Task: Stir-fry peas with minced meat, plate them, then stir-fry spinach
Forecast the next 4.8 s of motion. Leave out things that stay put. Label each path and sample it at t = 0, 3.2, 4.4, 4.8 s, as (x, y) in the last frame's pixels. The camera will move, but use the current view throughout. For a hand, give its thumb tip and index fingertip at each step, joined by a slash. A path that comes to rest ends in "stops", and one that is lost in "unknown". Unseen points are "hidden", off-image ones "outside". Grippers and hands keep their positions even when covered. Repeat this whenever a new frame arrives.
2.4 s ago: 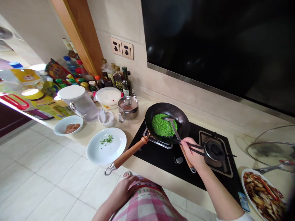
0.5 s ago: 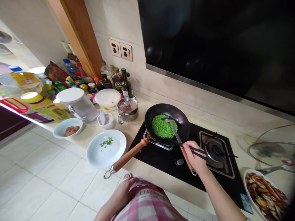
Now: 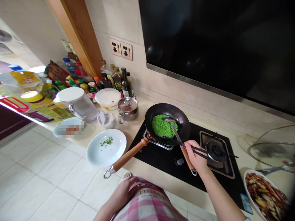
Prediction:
pair of black chopsticks: (192, 149) hidden (224, 216) hidden
metal spatula with wooden handle: (180, 141) (180, 141) (202, 136) (186, 140)
left hand: (140, 184)/(143, 182) (154, 196)/(154, 201) (119, 184)/(119, 188) (124, 186)/(124, 189)
right hand: (187, 144)/(185, 145) (221, 169)/(220, 163) (206, 141)/(207, 139) (196, 146)/(194, 143)

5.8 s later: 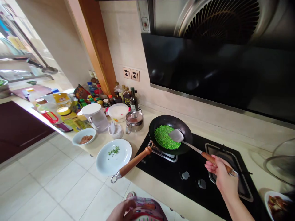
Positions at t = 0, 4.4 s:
metal spatula with wooden handle: (201, 153) (183, 154)

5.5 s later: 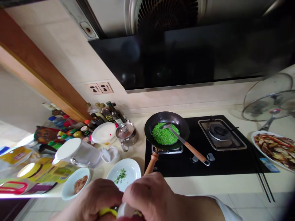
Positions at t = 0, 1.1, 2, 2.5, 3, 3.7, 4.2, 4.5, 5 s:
metal spatula with wooden handle: (185, 143) (185, 143) (185, 143) hidden hidden (206, 147) (200, 146) stops
yellow seasoning pouch with spout: (113, 214) (120, 220) (115, 146) (133, 143) (136, 143) (143, 136) (145, 136) stops
right hand: outside/(122, 209) (137, 184)/(133, 191) (128, 166)/(125, 160) unknown

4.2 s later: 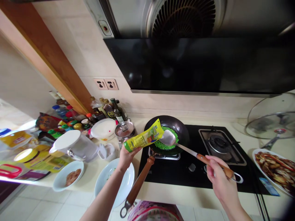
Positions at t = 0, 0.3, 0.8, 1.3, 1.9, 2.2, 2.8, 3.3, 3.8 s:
metal spatula with wooden handle: (198, 156) (197, 155) (197, 157) (196, 157) (193, 151) (184, 153) (192, 154) (194, 153) (177, 154)
yellow seasoning pouch with spout: (145, 138) (144, 137) (145, 138) (145, 140) (141, 137) (142, 136) (145, 134) (143, 135) (133, 137)
left hand: (141, 146)/(136, 139) (140, 147)/(134, 140) (141, 149)/(134, 142) (140, 150)/(132, 142) (138, 147)/(133, 141) (139, 146)/(133, 140) (140, 144)/(133, 138) (139, 145)/(133, 139) (132, 146)/(132, 142)
right hand: (210, 158)/(207, 157) (209, 156)/(206, 156) (210, 159)/(207, 158) (209, 158)/(205, 158) (198, 159)/(196, 156) (192, 158)/(189, 156) (197, 163)/(195, 159) (200, 161)/(198, 157) (191, 163)/(184, 155)

